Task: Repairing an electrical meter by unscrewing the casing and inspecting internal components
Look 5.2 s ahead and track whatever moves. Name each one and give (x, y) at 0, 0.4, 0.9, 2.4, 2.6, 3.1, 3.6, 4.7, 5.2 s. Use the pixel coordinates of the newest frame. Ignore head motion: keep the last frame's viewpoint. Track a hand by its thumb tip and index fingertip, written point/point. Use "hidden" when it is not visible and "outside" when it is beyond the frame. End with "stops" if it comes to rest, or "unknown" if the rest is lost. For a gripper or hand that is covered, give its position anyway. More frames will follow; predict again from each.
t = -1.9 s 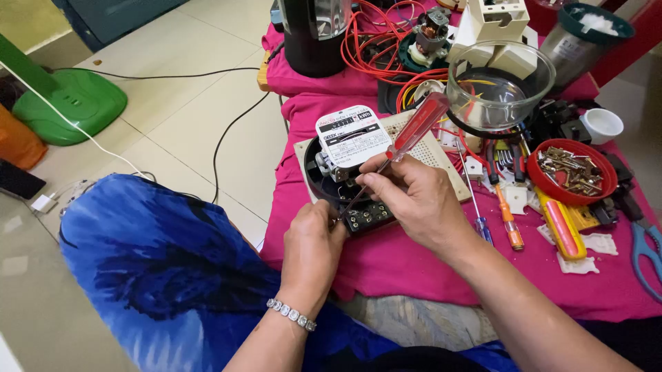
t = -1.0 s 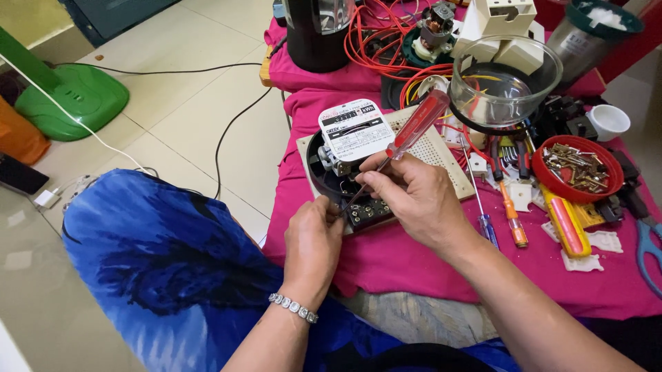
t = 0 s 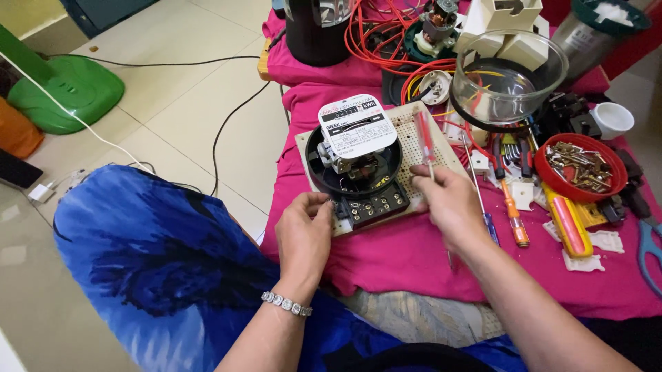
red-handled screwdriver: (428, 155) (416, 158) (413, 160) (409, 162) (410, 162) (414, 161) (411, 161) (405, 119) (383, 130)
left hand: (328, 208)/(329, 201) (330, 208)/(330, 204) (329, 208)/(330, 205) (336, 216)/(341, 211) (340, 218)/(342, 213) stops
right hand: (417, 181)/(414, 172) (414, 192)/(403, 174) (410, 197)/(398, 176) (410, 200)/(399, 178) (407, 198)/(396, 176) (413, 199)/(403, 178) (411, 200)/(400, 179) (381, 136)/(372, 144) (364, 152)/(360, 159)

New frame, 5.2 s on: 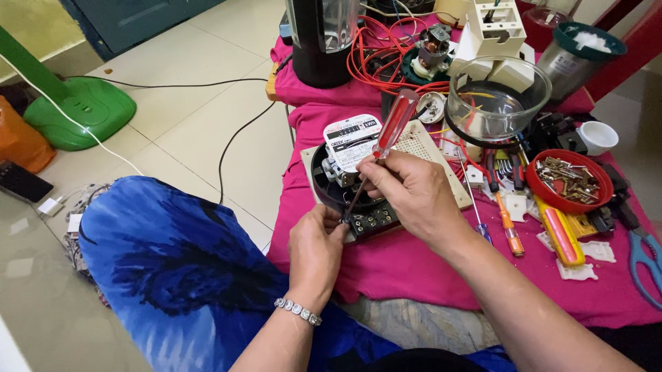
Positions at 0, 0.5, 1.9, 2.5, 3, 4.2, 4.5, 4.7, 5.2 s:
red-handled screwdriver: (384, 146) (387, 145) (360, 144) (345, 153) (338, 149) (347, 158) (345, 154) (350, 152) (345, 149)
right hand: (367, 166)/(363, 172) (367, 164)/(364, 172) (352, 186)/(356, 177) (342, 192)/(347, 194) (345, 167)/(329, 146) (342, 176)/(322, 148) (333, 177)/(333, 160) (335, 172)/(339, 161) (335, 165)/(341, 159)

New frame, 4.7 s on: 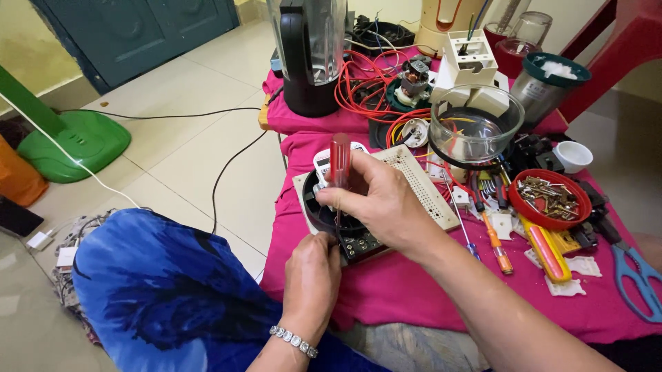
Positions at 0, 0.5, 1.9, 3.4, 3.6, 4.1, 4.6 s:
red-handled screwdriver: (339, 179) (335, 176) (339, 175) (426, 199) (421, 196) stops
right hand: (325, 198)/(330, 187) (325, 191)/(331, 185) (334, 191)/(341, 186) (430, 213)/(429, 192) (426, 213)/(423, 193) (424, 211)/(423, 195) (419, 208)/(414, 200)

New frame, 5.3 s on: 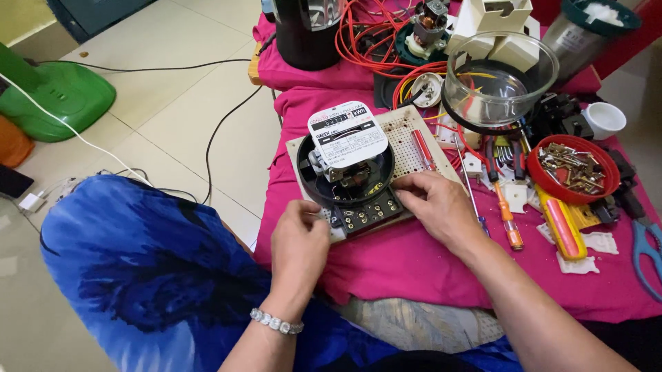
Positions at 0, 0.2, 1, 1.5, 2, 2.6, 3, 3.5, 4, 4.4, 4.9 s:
left hand: (320, 224)/(318, 212) (311, 224)/(313, 211) (328, 228)/(327, 216) (327, 227)/(328, 215) (353, 212)/(341, 204) (378, 226)/(382, 214) (383, 228)/(383, 220) (382, 229)/(383, 219) (382, 230)/(382, 221) (381, 229)/(381, 220) (377, 226)/(379, 215)
right hand: (402, 198)/(395, 187) (400, 202)/(397, 181) (414, 205)/(404, 192) (400, 194)/(398, 185) (411, 192)/(408, 185) (413, 194)/(405, 186) (411, 196)/(402, 185) (402, 197)/(395, 190) (402, 201)/(395, 197) (400, 200)/(394, 198) (403, 202)/(399, 197)

